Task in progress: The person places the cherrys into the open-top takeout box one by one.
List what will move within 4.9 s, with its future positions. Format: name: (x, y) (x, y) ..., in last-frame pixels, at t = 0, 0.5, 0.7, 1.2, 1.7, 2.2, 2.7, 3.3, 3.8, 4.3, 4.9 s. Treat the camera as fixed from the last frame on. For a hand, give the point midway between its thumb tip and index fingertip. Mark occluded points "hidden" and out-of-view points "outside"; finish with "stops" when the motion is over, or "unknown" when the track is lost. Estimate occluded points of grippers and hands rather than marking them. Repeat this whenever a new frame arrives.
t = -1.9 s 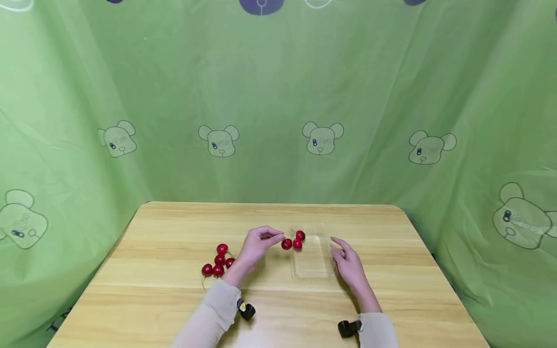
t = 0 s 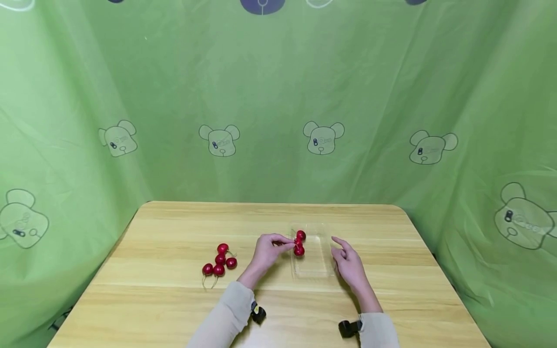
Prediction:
left hand: (307, 243) (307, 242) (307, 242) (307, 242) (307, 242) (307, 242) (304, 241) (284, 241) (250, 247) (219, 263) (219, 277)

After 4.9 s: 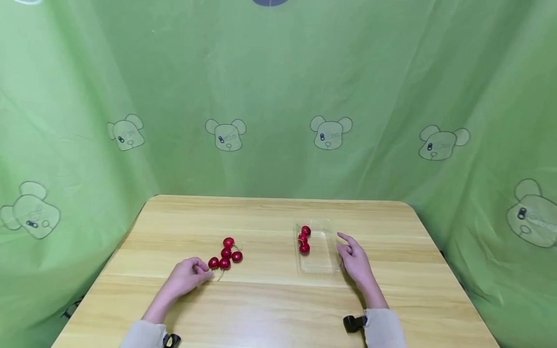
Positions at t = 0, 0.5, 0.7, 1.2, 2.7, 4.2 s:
red cherry with stem: (213, 263) (212, 264) (213, 264) (214, 266) (213, 244) (263, 232)
left hand: (225, 271) (223, 272) (223, 271) (222, 270) (222, 248) (269, 235)

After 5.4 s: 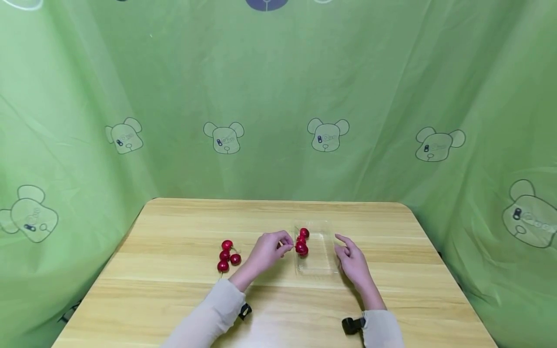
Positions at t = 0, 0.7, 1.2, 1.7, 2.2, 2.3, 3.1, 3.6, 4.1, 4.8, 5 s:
red cherry with stem: (300, 247) (304, 255) (303, 257) (304, 260) stops
left hand: (306, 245) (312, 250) (314, 252) (315, 252) (315, 252) (315, 252) (306, 244) (278, 245) (240, 259) (234, 277) (231, 274)

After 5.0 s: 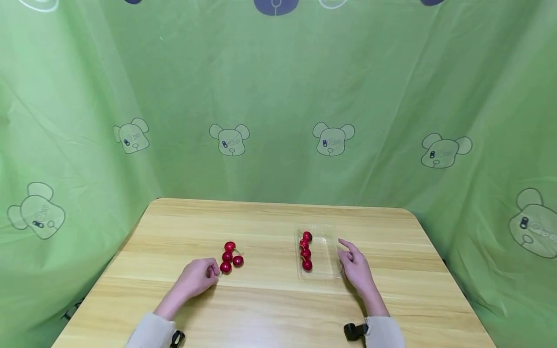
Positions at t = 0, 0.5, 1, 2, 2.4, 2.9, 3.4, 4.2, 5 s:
red cherry with stem: (225, 268) (226, 267) (228, 264) (237, 247) (242, 245) (251, 241) (262, 235) (281, 230) (300, 226)
left hand: (233, 276) (231, 272) (234, 268) (240, 250) (246, 247) (254, 242) (265, 237) (284, 231) (303, 226)

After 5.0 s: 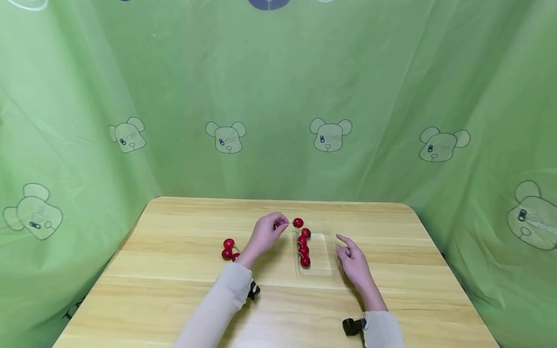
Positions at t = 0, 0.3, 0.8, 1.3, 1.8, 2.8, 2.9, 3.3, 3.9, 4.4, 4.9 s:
red cherry with stem: (298, 222) (304, 224) (312, 228) (313, 230) (311, 231) (307, 234) stops
left hand: (301, 223) (308, 223) (316, 224) (318, 226) (320, 228) (316, 228) stops

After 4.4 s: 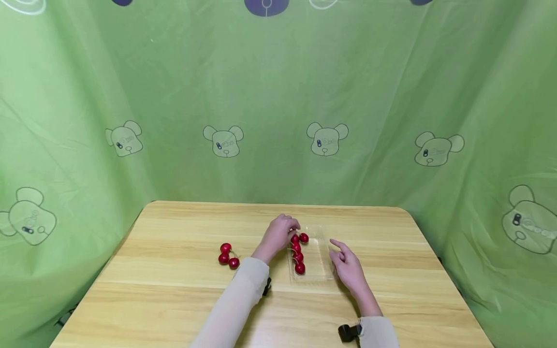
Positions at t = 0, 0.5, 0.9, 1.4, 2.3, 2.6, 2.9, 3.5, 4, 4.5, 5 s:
left hand: (311, 229) (311, 229) (311, 229) (299, 228) (267, 231) (262, 234) (255, 243) (251, 253) (250, 254) (251, 252) (250, 249)

